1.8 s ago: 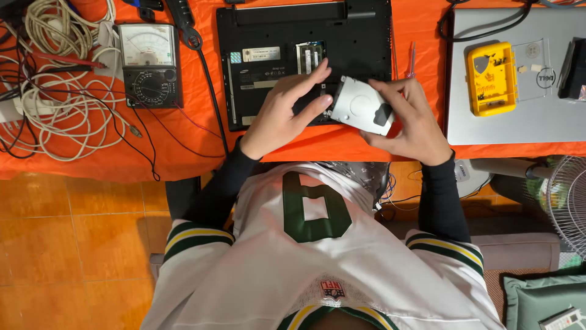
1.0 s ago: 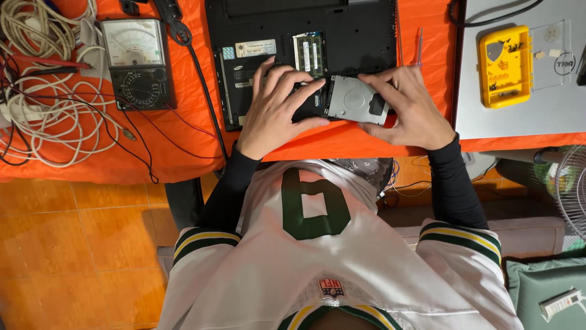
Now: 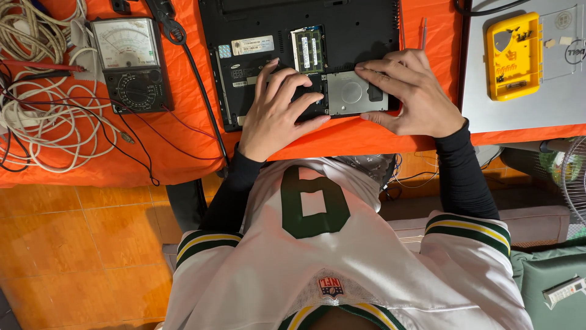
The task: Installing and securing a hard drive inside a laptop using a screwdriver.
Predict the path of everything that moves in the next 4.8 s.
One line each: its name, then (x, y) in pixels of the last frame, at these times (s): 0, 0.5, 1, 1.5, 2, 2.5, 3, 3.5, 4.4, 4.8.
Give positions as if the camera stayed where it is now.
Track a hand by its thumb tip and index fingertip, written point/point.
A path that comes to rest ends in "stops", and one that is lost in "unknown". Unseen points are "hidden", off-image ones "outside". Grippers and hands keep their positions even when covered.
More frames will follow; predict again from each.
silver laptop hard drive: (357, 93) (356, 91) (355, 91) (354, 93) (351, 96) (349, 98) (347, 94) (345, 95) (345, 102) (345, 102)
left hand: (326, 119)/(315, 100) (332, 117)/(324, 73) (331, 112)/(325, 68) (330, 107)/(327, 64) (331, 114)/(333, 85) (331, 114)/(334, 86) (330, 109)/(332, 81) (329, 109)/(332, 82) (331, 112)/(327, 92) (328, 117)/(324, 97)
right hand: (365, 119)/(359, 72) (362, 117)/(360, 73) (359, 115)/(358, 69) (358, 112)/(357, 69) (357, 111)/(356, 70) (357, 111)/(353, 70) (391, 97)/(389, 79) (383, 97)/(378, 77) (400, 95)/(393, 85) (391, 89)/(384, 82)

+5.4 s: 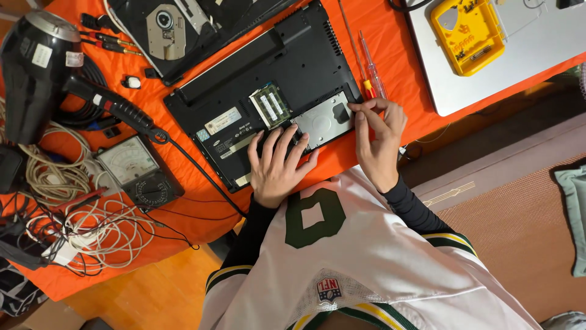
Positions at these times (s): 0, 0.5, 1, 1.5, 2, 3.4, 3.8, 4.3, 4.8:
yellow and red screwdriver: (362, 66) (362, 66) (396, 73) (447, 77) outside outside outside outside outside
left hand: (313, 149)/(303, 137) (322, 154)/(323, 135) (342, 153)/(349, 136) (348, 148)/(350, 133) (338, 150)/(335, 135) (325, 139)/(326, 118) stops
right hand: (360, 114)/(353, 107) (389, 114)/(392, 103) (408, 109)/(419, 104) (462, 101)/(481, 93) outside outside outside outside outside

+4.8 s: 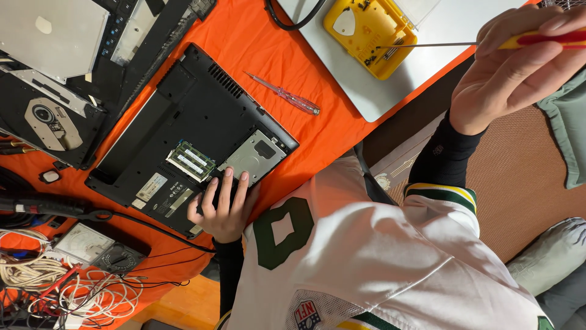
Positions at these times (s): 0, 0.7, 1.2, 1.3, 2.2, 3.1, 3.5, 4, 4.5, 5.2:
yellow and red screwdriver: (481, 43) (475, 35) (408, 56) (389, 68) (315, 77) (327, 80) (322, 81) (317, 82) (316, 86) (321, 91)
tiny black screw: (378, 47) (363, 41) (302, 86) (290, 101) (249, 116) (260, 115) (253, 124) (253, 122) (251, 125) (257, 123)
left hand: (255, 182)/(244, 173) (254, 180)/(241, 169) (248, 173)/(233, 165) (247, 175)/(233, 166) (262, 185)/(260, 166) (270, 185)/(269, 168) (270, 182)/(267, 166) (269, 179)/(266, 163) stops
right hand: (547, 50)/(537, 30) (540, 51)/(512, 33) (483, 52)/(450, 33) (461, 64)/(439, 41) (368, 60)/(351, 48) (377, 72)/(369, 45) (374, 64)/(357, 51) (368, 66)/(350, 55) (366, 71)/(348, 63) (372, 78)/(356, 67)

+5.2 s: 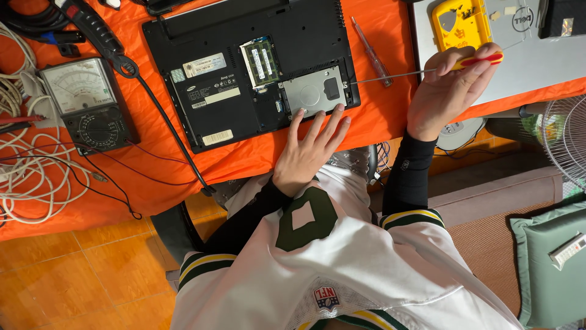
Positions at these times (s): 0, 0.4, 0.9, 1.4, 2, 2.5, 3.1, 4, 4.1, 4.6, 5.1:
yellow and red screwdriver: (430, 71) (431, 72) (418, 77) (384, 77) (384, 85) (384, 95) (391, 92) (394, 84) (395, 86) (382, 98) (387, 105)
tiny black screw: (352, 83) (352, 83) (347, 85) (346, 97) hidden hidden hidden hidden hidden hidden hidden
left hand: (323, 140)/(344, 116) (323, 141)/(345, 116) (326, 142)/(345, 116) (326, 145)/(343, 121) (324, 145)/(343, 125) (325, 155)/(341, 134) (320, 153)/(345, 136) (318, 142)/(345, 125) (315, 142)/(346, 126) (318, 151)/(344, 131) (316, 151)/(345, 132)
right hand: (486, 65)/(472, 58) (487, 65)/(475, 63) (464, 75)/(460, 65) (400, 67)/(403, 44) (399, 73)/(406, 49) (393, 90)/(406, 71) (415, 81)/(432, 55) (405, 70)/(425, 57) (408, 72)/(423, 57) (389, 85)/(412, 70) (394, 98)/(416, 83)

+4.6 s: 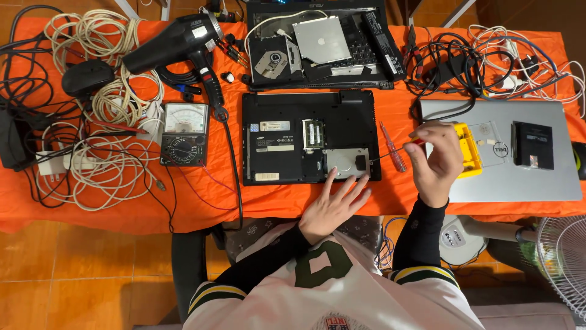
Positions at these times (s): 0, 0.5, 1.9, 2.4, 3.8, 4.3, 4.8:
right hand: (406, 142)/(421, 132) (410, 147)/(425, 136) (407, 153)/(422, 147) (408, 153)/(423, 145) (406, 152)/(416, 145) (406, 153)/(415, 146) (412, 150)/(419, 141)

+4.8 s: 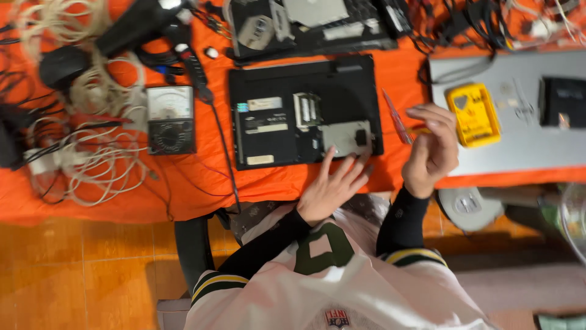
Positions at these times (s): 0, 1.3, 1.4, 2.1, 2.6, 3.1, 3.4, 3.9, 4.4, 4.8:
yellow and red screwdriver: (412, 130) (404, 134) (403, 135) (402, 134) (402, 133) (405, 135) (407, 126) (403, 127) (400, 128) (398, 129)
right hand: (418, 128)/(426, 117) (402, 130)/(416, 121) (401, 132)/(415, 120) (400, 131)/(406, 123) (402, 131)/(414, 123) (407, 132)/(425, 122) (415, 127)/(426, 112) (418, 125)/(425, 112) (411, 125)/(421, 111) (408, 127)/(420, 115)

